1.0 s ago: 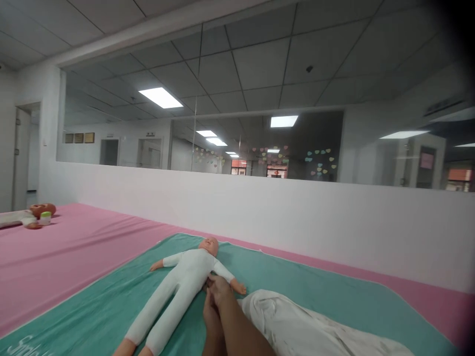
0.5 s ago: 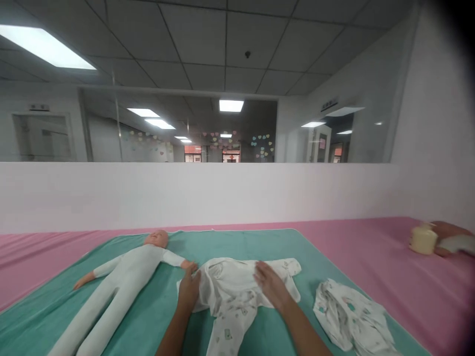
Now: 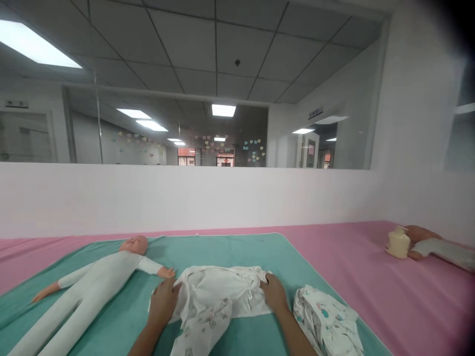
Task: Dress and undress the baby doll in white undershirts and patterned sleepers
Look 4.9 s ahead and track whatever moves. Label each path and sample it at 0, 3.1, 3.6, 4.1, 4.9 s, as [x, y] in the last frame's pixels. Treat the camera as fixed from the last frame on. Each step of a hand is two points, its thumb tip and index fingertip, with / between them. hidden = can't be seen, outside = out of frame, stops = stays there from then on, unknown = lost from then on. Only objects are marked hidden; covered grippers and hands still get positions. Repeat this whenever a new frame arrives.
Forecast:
white baby shirt with teal patterned sleeves: [325, 320] [325, 320] [325, 320] [326, 334] outside
right hand: [261, 280]/[263, 282] [244, 288]/[245, 291] [265, 350]/[254, 334] outside [292, 323]/[283, 329]

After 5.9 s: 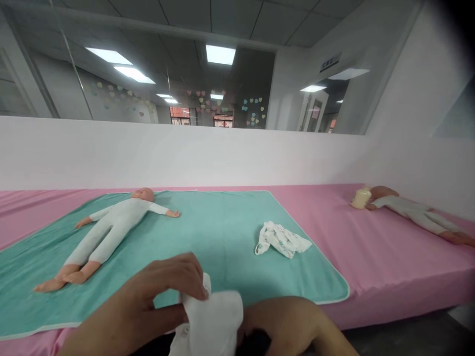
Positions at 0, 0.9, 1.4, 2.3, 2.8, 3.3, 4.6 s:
white baby shirt with teal patterned sleeves: [210, 322] [223, 298] [228, 303] [189, 305] [225, 302] [220, 287] [204, 269]
left hand: [190, 307]/[203, 306] [203, 260]/[203, 271] [210, 256]/[211, 265] [198, 239]/[197, 246] [217, 326]/[214, 318] [137, 266]/[140, 263] unknown

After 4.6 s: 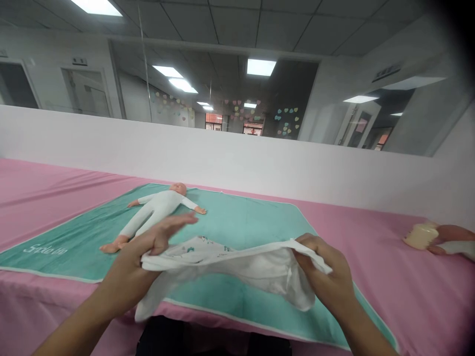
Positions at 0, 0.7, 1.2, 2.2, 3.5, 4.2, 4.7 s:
white baby shirt with teal patterned sleeves: [237, 267] [241, 281] [239, 244] [233, 230] [234, 234] [234, 240] [233, 245]
right hand: [296, 250]/[303, 261] [294, 268]/[296, 272] [267, 234]/[266, 238] [264, 245]/[257, 239] [266, 244]/[261, 243] [267, 245]/[262, 244] [230, 237]/[231, 225]

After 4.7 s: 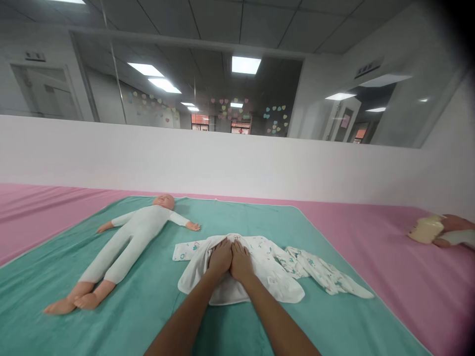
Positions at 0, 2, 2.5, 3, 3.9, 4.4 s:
right hand: [231, 259]/[231, 242] [248, 244]/[249, 234] [246, 245]/[247, 237] [243, 259]/[241, 248] [241, 286]/[244, 268] [244, 296]/[248, 275]

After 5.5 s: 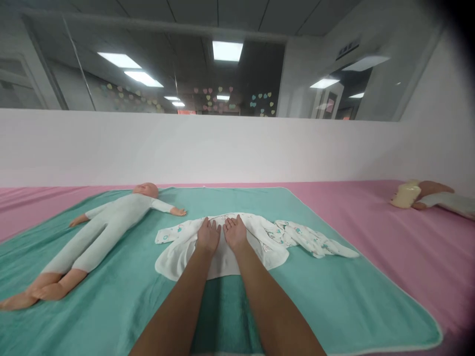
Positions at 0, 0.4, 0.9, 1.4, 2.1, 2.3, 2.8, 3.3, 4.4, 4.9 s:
left hand: [217, 228]/[222, 226] [207, 219]/[208, 214] [226, 234]/[227, 222] [228, 230]/[224, 223] [225, 239]/[217, 229] [225, 243]/[216, 233] [224, 253]/[215, 241] [183, 237]/[184, 228] [170, 234]/[173, 230] [183, 238]/[187, 235]
right hand: [239, 221]/[231, 217] [241, 214]/[235, 212] [230, 225]/[225, 223] [230, 231]/[231, 227] [229, 239]/[233, 229] [228, 244]/[233, 233] [227, 253]/[233, 240] [220, 273]/[218, 256] [205, 267]/[198, 254] [257, 233]/[264, 238]

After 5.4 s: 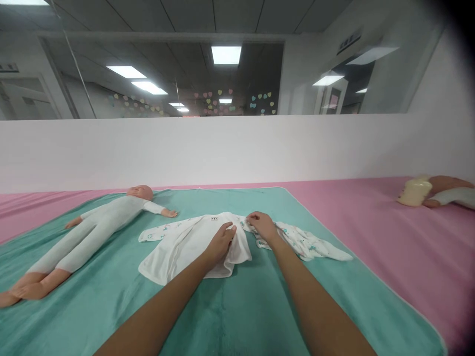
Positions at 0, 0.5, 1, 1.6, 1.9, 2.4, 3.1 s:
left hand: [235, 226]/[236, 223] [251, 278]/[251, 236] [239, 251]/[249, 239] [241, 246]/[245, 247] [246, 255]/[241, 257] [244, 256]/[239, 260] [248, 257]/[235, 265]
right hand: [249, 219]/[248, 221] [263, 229]/[264, 227] [264, 215]/[265, 215] [274, 219]/[271, 212] [242, 226]/[238, 219] [243, 227]/[247, 219] [258, 220]/[262, 217]

